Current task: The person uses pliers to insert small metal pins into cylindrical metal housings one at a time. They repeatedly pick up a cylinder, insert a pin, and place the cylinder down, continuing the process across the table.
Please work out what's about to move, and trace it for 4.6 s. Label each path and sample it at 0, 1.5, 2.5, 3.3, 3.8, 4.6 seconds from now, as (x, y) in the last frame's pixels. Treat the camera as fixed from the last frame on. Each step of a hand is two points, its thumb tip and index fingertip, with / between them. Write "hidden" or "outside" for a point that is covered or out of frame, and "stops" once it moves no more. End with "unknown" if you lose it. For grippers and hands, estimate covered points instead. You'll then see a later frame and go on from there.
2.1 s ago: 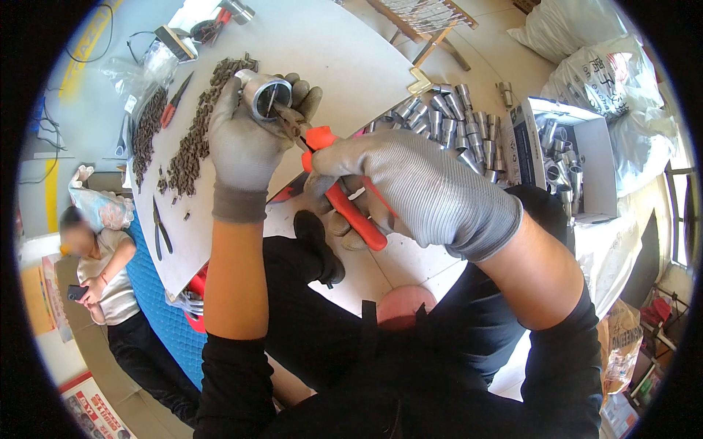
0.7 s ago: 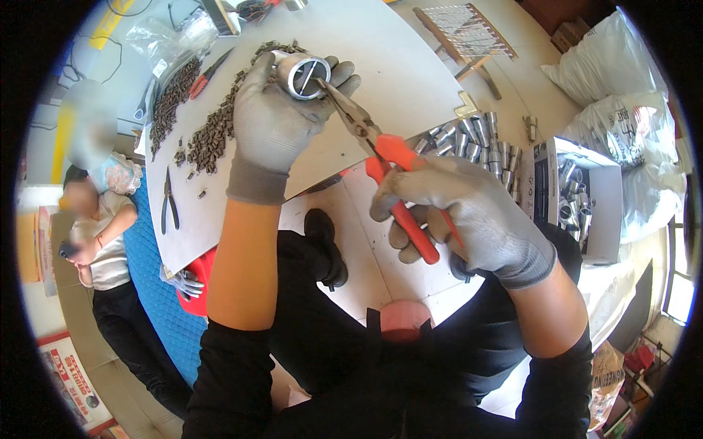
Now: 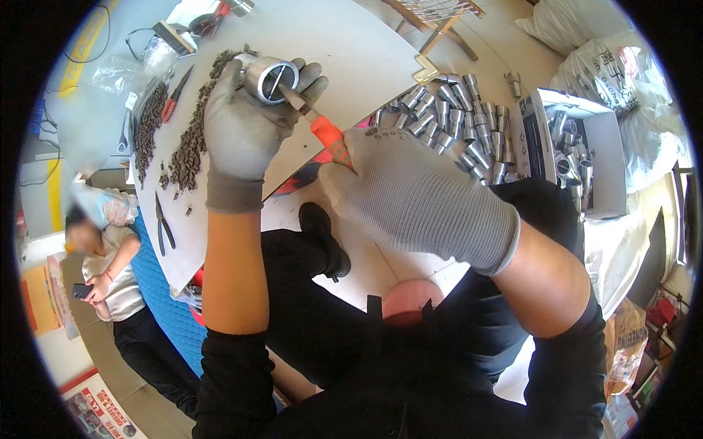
red-handled needle-nose pliers: (326, 132) (326, 133) (304, 138) (350, 66) (349, 154) (343, 103)
stepped steel cylinder housing: (269, 78) (259, 84) (241, 76) (276, 89) (280, 112) (336, 95)
left hand: (231, 65)/(277, 59) (225, 70)/(265, 60) (215, 70)/(251, 53) (248, 89)/(275, 65) (305, 129)/(302, 80) (324, 92)/(332, 75)
right hand: (346, 195)/(339, 171) (363, 202)/(334, 173) (375, 153)/(344, 167) (323, 105)/(333, 113) (339, 114)/(310, 109) (359, 116)/(350, 98)

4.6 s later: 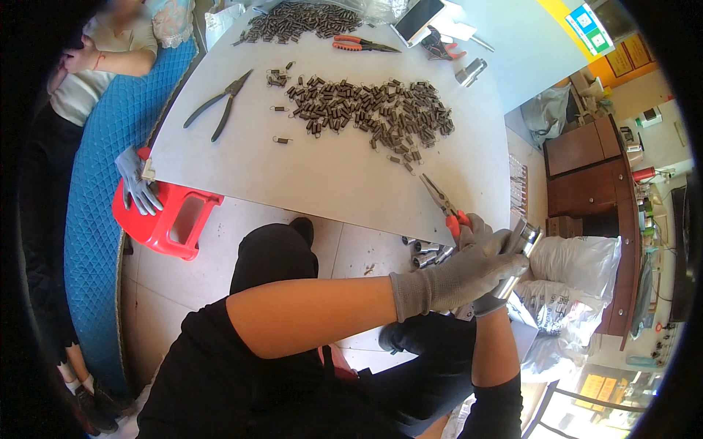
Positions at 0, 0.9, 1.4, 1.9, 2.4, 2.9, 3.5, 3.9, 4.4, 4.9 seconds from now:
red-handled needle-nose pliers: (456, 221) (446, 217) (443, 209) (478, 230) (480, 241) (495, 241) (490, 285) (495, 284) (495, 286) (506, 279)
stepped steel cylinder housing: (515, 259) (511, 258) (507, 251) (456, 194) (458, 174) (461, 175) (471, 192) (473, 197) (470, 199) (463, 158)
small dark metal spring: hidden hidden (404, 160) (476, 153) (484, 173) (496, 191) (504, 199) (509, 200) (505, 203) (518, 196)
left hand: (521, 259)/(516, 244) (519, 254)/(506, 253) (515, 254)/(510, 252) (461, 192)/(471, 169) (449, 154)/(482, 165) (453, 156)/(482, 170) (480, 216)/(490, 177) (483, 220)/(495, 181) (476, 223)/(492, 185) (466, 141)/(479, 149)
right hand: (456, 238)/(461, 223) (446, 227)/(449, 224) (450, 228)/(456, 213) (466, 252)/(469, 239) (470, 260)/(477, 243) (492, 255)/(503, 239) (498, 327)/(470, 315) (504, 322)/(479, 315) (505, 322)/(478, 315) (511, 308)/(492, 309)

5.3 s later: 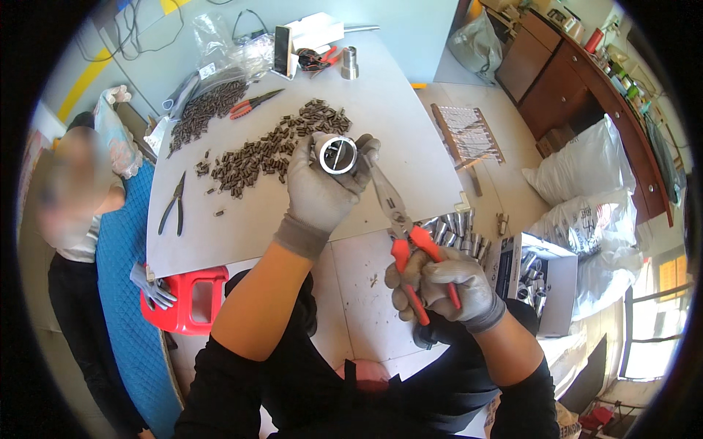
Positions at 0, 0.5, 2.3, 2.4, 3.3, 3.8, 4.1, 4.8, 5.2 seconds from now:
red-handled needle-nose pliers: (409, 240) (400, 232) (412, 226) (414, 226) (431, 233) (464, 229) (493, 259) (525, 246) (520, 229)
stepped steel cylinder housing: (334, 153) (352, 153) (358, 155) (359, 155) (360, 149) (422, 217) (475, 232) hidden hidden
left hand: (315, 134)/(341, 137) (330, 129)/(366, 141) (341, 126)/(373, 140) (344, 126)/(375, 141) (338, 127)/(371, 134) (421, 187)/(430, 192) (448, 211)/(458, 224) (389, 251)/(382, 235) (398, 250)/(395, 240)
right hand: (436, 268)/(410, 276) (414, 255)/(393, 262) (427, 237)/(410, 249) (430, 236)/(413, 250) (443, 262)/(418, 257) (444, 229)/(439, 230) (479, 259)/(476, 246) (535, 245)/(515, 247) (534, 231)/(511, 236)

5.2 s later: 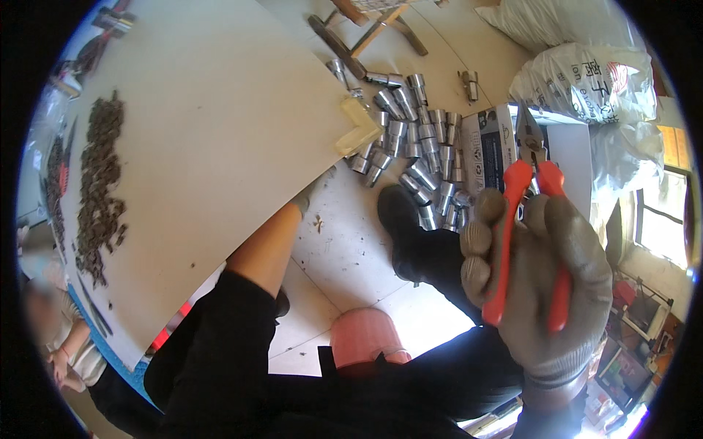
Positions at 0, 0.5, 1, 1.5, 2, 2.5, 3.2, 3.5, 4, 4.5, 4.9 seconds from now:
red-handled needle-nose pliers: (534, 181) (649, 192) (595, 170) (472, 131) (194, 437) (161, 402) (211, 393) (228, 411) (220, 390) (224, 401) (193, 317)
stepped steel cylinder housing: hidden (448, 413) outside (53, 332) (36, 293) (42, 303) hidden hidden hidden hidden (49, 307)
left hand: (335, 170)/(327, 156) (391, 376)/outside unknown
right hand: (575, 197)/(508, 198) (623, 180)/(599, 189) (534, 193)/(499, 177) (380, 211)/(357, 175) outside/(229, 435) outside/(207, 402) (267, 430)/(241, 413) outside/(255, 426) (289, 435)/(254, 406) outside/(257, 416) (242, 365)/(218, 329)

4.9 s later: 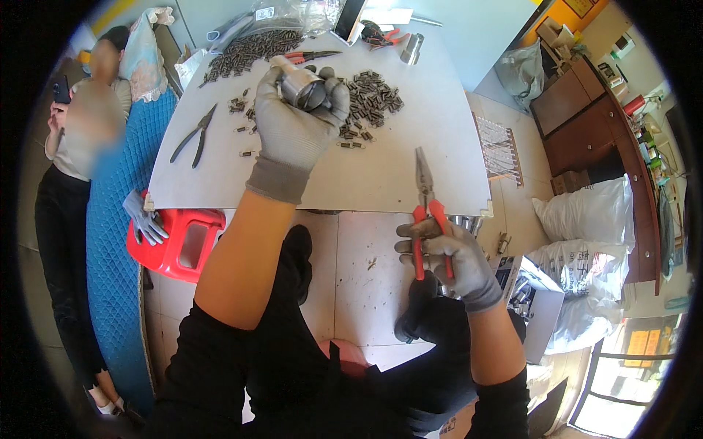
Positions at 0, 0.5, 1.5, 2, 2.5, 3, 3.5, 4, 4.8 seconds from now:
red-handled needle-nose pliers: (428, 212) (392, 133) (422, 226) (429, 222) (412, 237) (394, 243) (382, 235) (400, 234) (415, 218)
stepped steel cylinder housing: (300, 85) (295, 91) (316, 97) (335, 103) (335, 106) (334, 106) (338, 110) (326, 99) (385, 132)
small dark metal spring: hidden hidden hidden hidden (351, 191) (351, 191) (351, 189) (369, 153) hidden
left hand: (281, 65)/(309, 66) (274, 75)/(308, 75) (293, 78)/(327, 83) (318, 83)/(349, 88) (316, 83)/(347, 94) (315, 84)/(347, 95) (317, 86)/(347, 97) (305, 81)/(345, 94) (372, 102)/(400, 125)
right hand: (429, 247)/(410, 231) (407, 152)/(405, 143) (432, 260)/(419, 245) (435, 246)/(435, 229) (421, 261)/(417, 247) (407, 274)/(391, 266) (395, 260)/(379, 255) (399, 268)/(387, 260) (414, 245)/(401, 249)

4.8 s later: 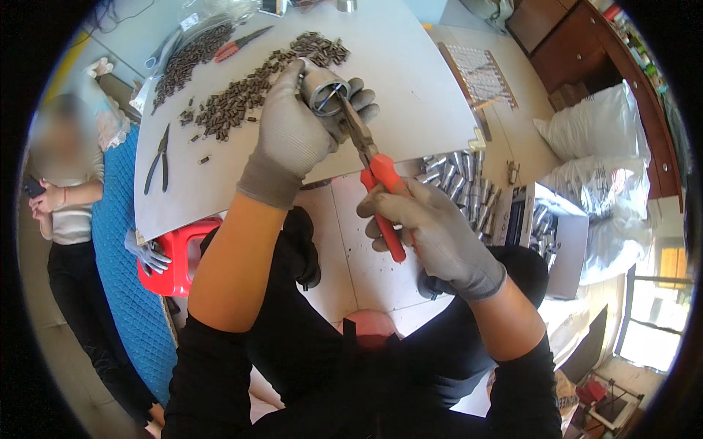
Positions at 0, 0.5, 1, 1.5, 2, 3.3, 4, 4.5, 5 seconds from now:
red-handled needle-nose pliers: (376, 172) (374, 164) (366, 164) (365, 164) (368, 168) (375, 164) (395, 176) (387, 182) (417, 185)
stepped steel cylinder housing: (322, 88) (331, 94) (329, 97) (331, 98) (331, 100) (338, 100) (338, 102) (352, 106) (360, 97)
left hand: (294, 62)/(338, 75) (311, 65)/(350, 81) (311, 68)/(352, 85) (313, 69)/(353, 86) (313, 73)/(358, 92) (326, 72)/(360, 94) (327, 67)/(362, 104) (349, 72)/(369, 102) (338, 60)/(374, 88)
right hand: (379, 205)/(371, 212) (365, 198)/(376, 214) (363, 213)/(376, 213) (364, 223)/(375, 218) (360, 225)/(358, 210) (374, 219)/(367, 208) (400, 226)/(385, 215) (390, 227)/(385, 231) (441, 189)/(428, 217)

